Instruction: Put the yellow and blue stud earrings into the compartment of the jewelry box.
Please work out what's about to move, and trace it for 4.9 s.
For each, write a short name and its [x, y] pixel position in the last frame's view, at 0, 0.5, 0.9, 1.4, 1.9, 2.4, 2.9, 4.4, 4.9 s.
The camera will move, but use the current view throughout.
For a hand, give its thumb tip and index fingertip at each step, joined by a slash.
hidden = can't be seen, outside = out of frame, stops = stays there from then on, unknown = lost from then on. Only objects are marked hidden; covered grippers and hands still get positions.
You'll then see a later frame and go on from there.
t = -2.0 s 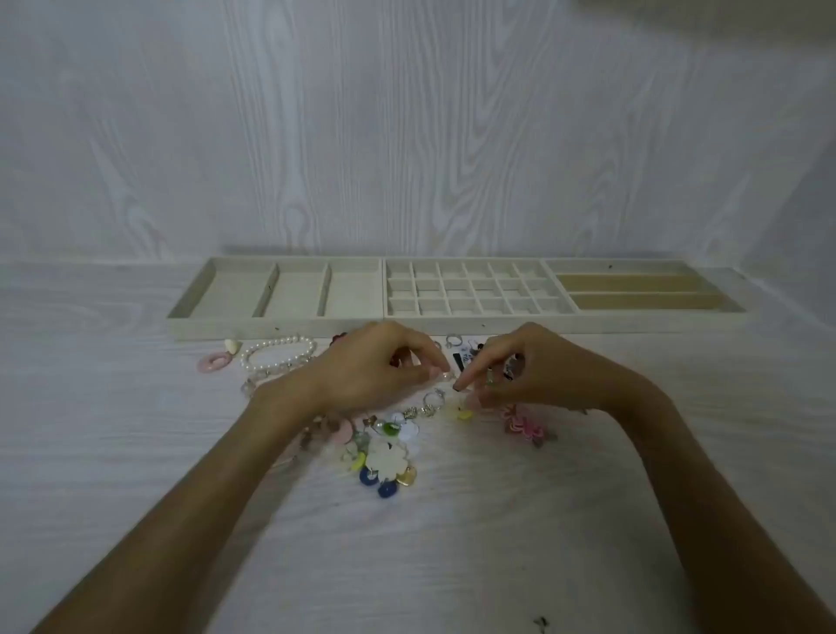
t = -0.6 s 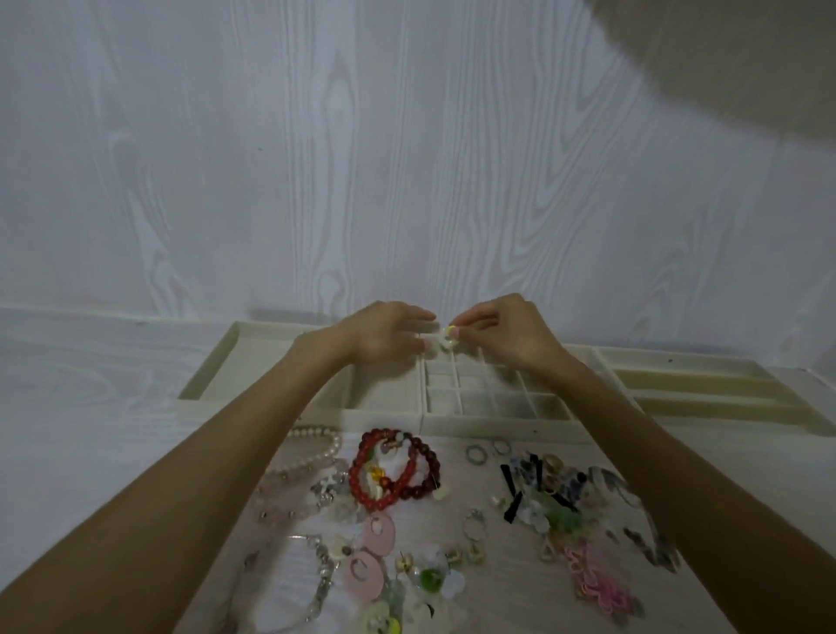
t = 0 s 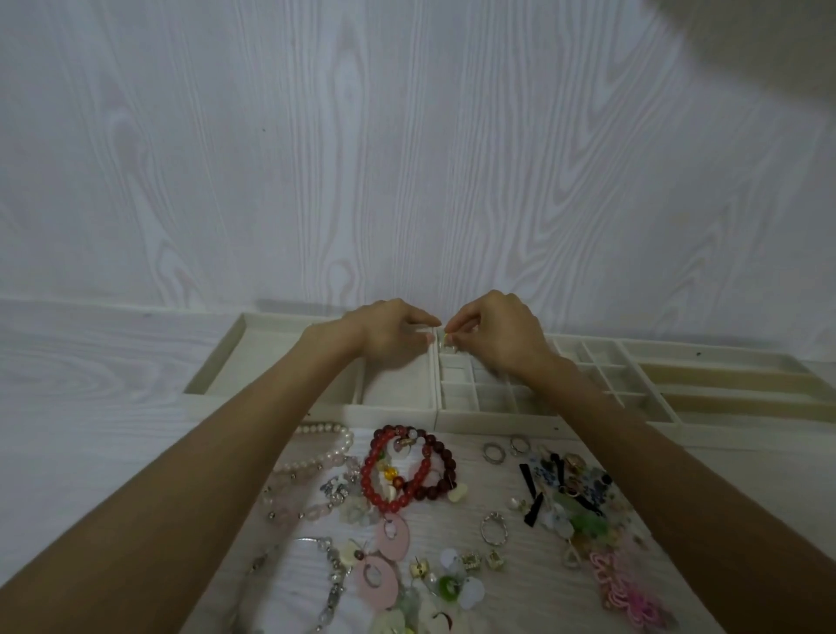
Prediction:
yellow stud earring with white flower: [392, 625] [392, 625] [392, 625] [411, 629] [420, 532] [474, 344] [456, 336] stops
left hand: [436, 334]/[440, 319] [426, 346]/[437, 341] [407, 590]/[440, 569] outside/[433, 624] [416, 520]/[425, 498] [463, 328]/[466, 326] [417, 330]/[447, 319] [420, 333]/[453, 332] [422, 332]/[449, 335]
right hand: [447, 335]/[446, 330] [458, 332]/[455, 329] [453, 621]/[441, 581] [485, 593]/[464, 585] [426, 594]/[429, 530] [480, 345]/[477, 329] [451, 333]/[461, 329] [500, 336]/[457, 337] [499, 335]/[451, 336]

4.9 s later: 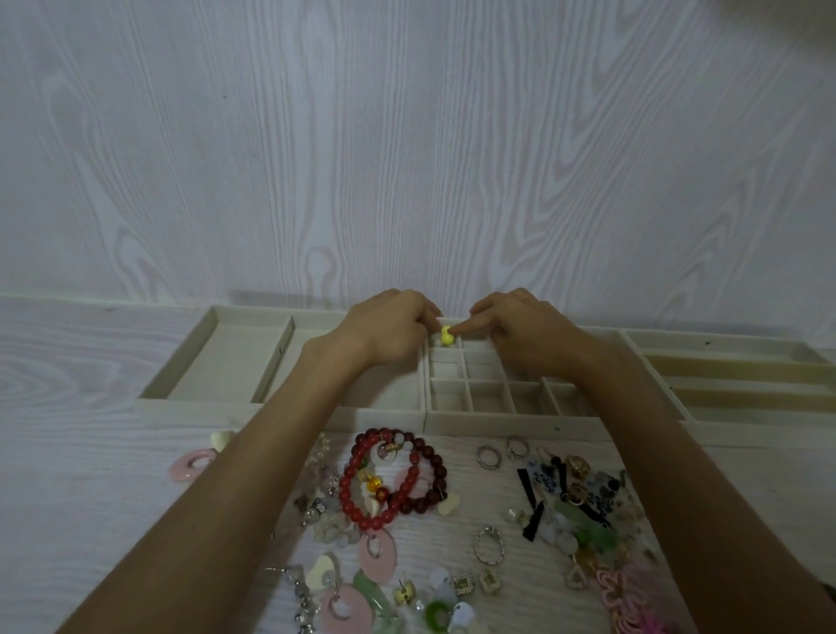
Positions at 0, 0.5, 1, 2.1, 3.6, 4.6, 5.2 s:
yellow stud earring with white flower: [447, 332] [447, 332] [447, 331] [457, 372] stops
blue stud earring with red-centered white flower: hidden hidden hidden outside [493, 355] [473, 352] [486, 311]
left hand: [411, 323]/[441, 327] [407, 320]/[439, 330] [405, 331]/[441, 343] outside [473, 338]/[472, 331] [465, 270]/[468, 308] [491, 335]/[484, 317]
right hand: [495, 326]/[443, 328] [496, 324]/[451, 334] [499, 327]/[457, 332] outside [496, 376]/[498, 356] [468, 332]/[465, 305] [481, 299]/[489, 284]

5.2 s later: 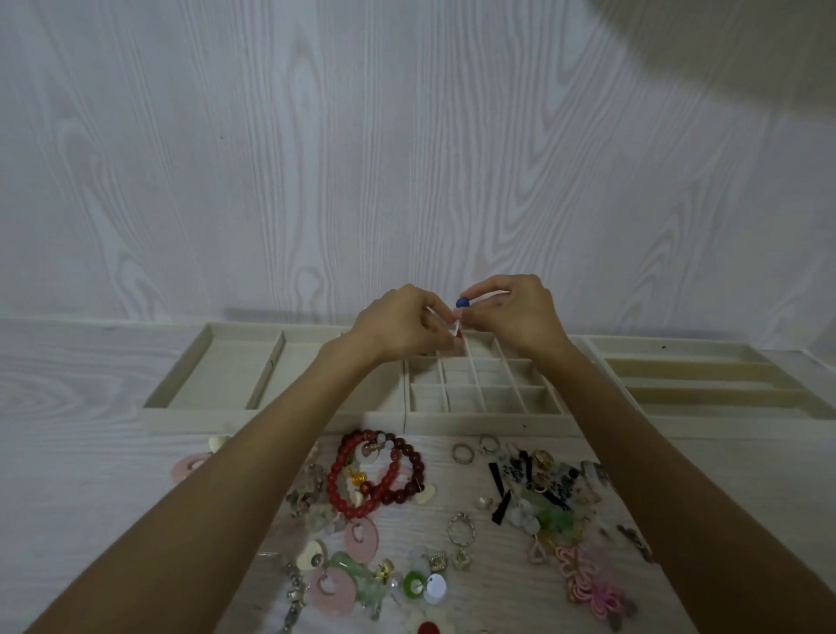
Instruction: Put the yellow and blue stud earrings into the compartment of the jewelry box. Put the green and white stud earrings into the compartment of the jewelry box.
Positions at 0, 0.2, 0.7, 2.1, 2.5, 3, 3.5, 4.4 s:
blue stud earring with red-centered white flower: [458, 322] [458, 328] [454, 345] [457, 355] [457, 355] [457, 355] [457, 355] hidden
blue stud earring with red-centered white flower: [428, 626] [428, 626] [428, 626] [428, 626] [428, 626] outside [462, 582] [504, 341]
left hand: [464, 343]/[457, 327] [453, 333]/[454, 328] [454, 333]/[457, 325] [428, 344]/[440, 346] [365, 541]/[395, 555] outside [450, 551]/[452, 584] [490, 336]/[492, 347]
right hand: [454, 311]/[461, 297] [454, 312]/[462, 302] [455, 340]/[460, 330] [498, 361]/[475, 368] [469, 587]/[445, 578] outside [452, 605]/[452, 604] [500, 325]/[515, 320]

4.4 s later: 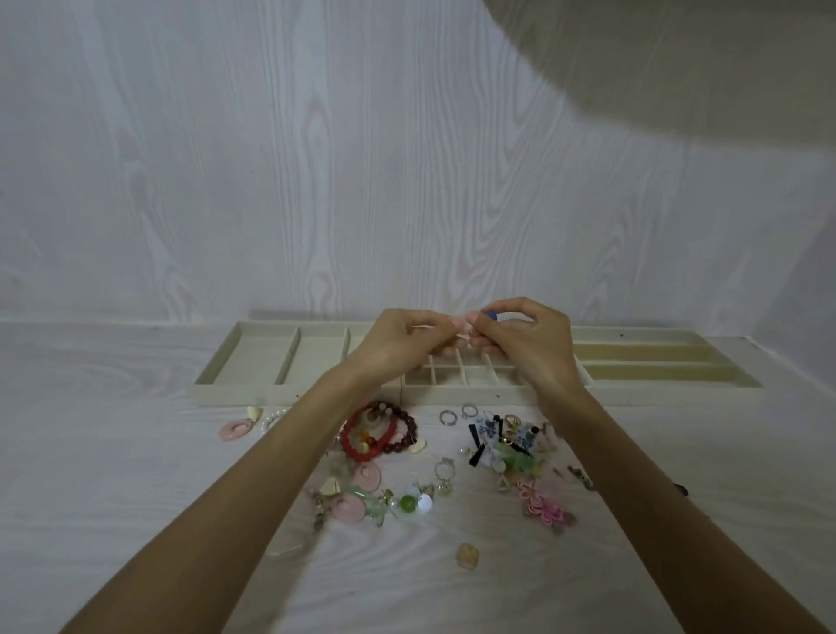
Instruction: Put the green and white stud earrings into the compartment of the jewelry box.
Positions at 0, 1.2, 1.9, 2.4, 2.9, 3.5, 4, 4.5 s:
blue stud earring with red-centered white flower: [477, 327] [444, 338] stops
left hand: [462, 320]/[466, 330] [441, 331]/[439, 327] [436, 332]/[435, 330] [438, 333]/[436, 328] [429, 329]/[444, 319] [419, 325]/[443, 329] [416, 327]/[438, 329] [408, 331]/[424, 330]
right hand: [469, 312]/[482, 309] [445, 333]/[453, 325] [442, 331]/[449, 332] [444, 323]/[453, 327] [479, 328]/[456, 323] [483, 328]/[453, 322] [471, 332]/[443, 318] [491, 337]/[471, 337]

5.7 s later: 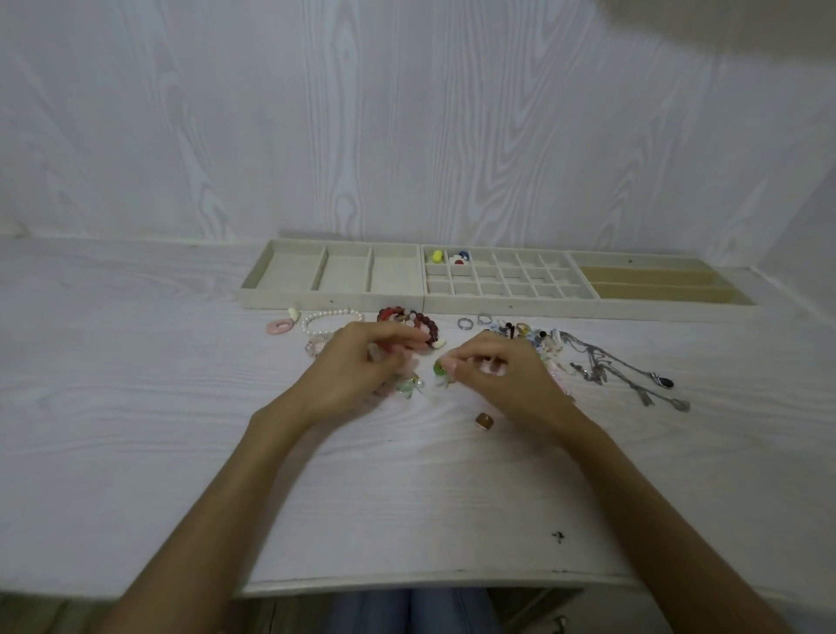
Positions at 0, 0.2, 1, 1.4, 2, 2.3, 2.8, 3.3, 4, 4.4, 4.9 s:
green and white stud earring: [443, 370] [450, 352] [468, 297] [453, 242] [443, 269] stops
left hand: [405, 354]/[430, 337] [434, 364]/[454, 332] [470, 284]/[470, 277] [459, 253]/[452, 239] [437, 272]/[439, 269] [434, 259]/[439, 264] [431, 260]/[444, 263] [443, 246]/[435, 251] [426, 346]/[434, 334] [415, 381]/[416, 373] [447, 341]/[448, 340]
right hand: [443, 364]/[435, 359] [457, 338]/[442, 331] [473, 279]/[470, 265] [453, 227]/[453, 221] [442, 267]/[441, 261] [440, 264]/[441, 261] [443, 264]/[442, 261] [467, 265]/[466, 262] [515, 334]/[508, 328] [508, 348]/[498, 340] [517, 361]/[512, 347]

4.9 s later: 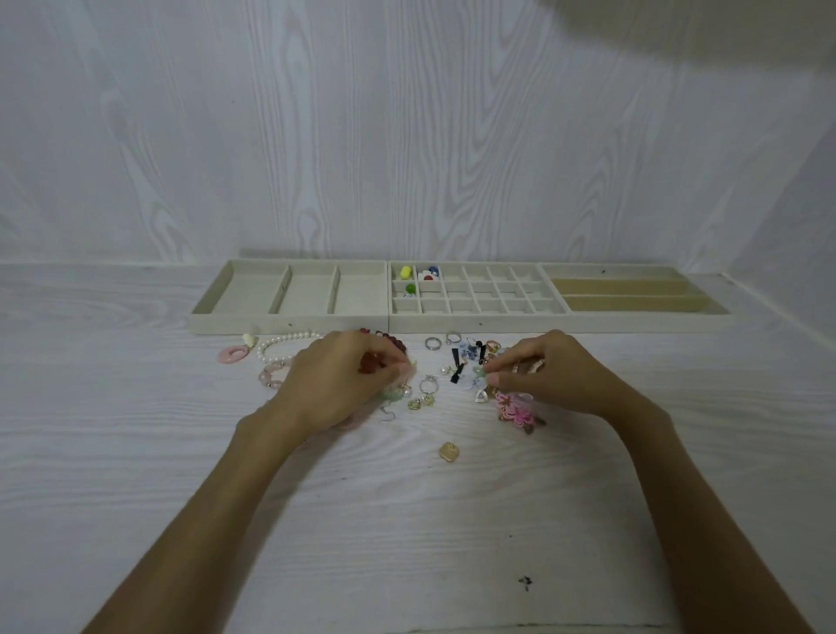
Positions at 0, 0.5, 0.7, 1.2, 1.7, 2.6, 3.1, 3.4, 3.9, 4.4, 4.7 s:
green and white stud earring: [481, 378] [481, 382] [467, 383] [465, 346] [458, 343] [430, 326] [434, 267] [421, 248] [410, 285] [406, 290] [409, 293]
left hand: [410, 364]/[411, 364] [479, 390]/[474, 375] [467, 378]/[471, 370] [465, 332]/[469, 332] [449, 325]/[453, 330] [426, 310]/[430, 315] [429, 260]/[432, 271] [419, 241]/[421, 254] [408, 278]/[403, 280] [398, 273]/[397, 270] [403, 278]/[403, 275]
right hand: [485, 383]/[480, 368] [495, 384]/[486, 373] [506, 383]/[489, 364] [455, 366]/[464, 329] [461, 356]/[463, 327] [440, 315]/[433, 308] [438, 246]/[429, 254] [416, 224]/[418, 226] [407, 274]/[410, 276] [399, 288]/[403, 287] [401, 288]/[403, 281]

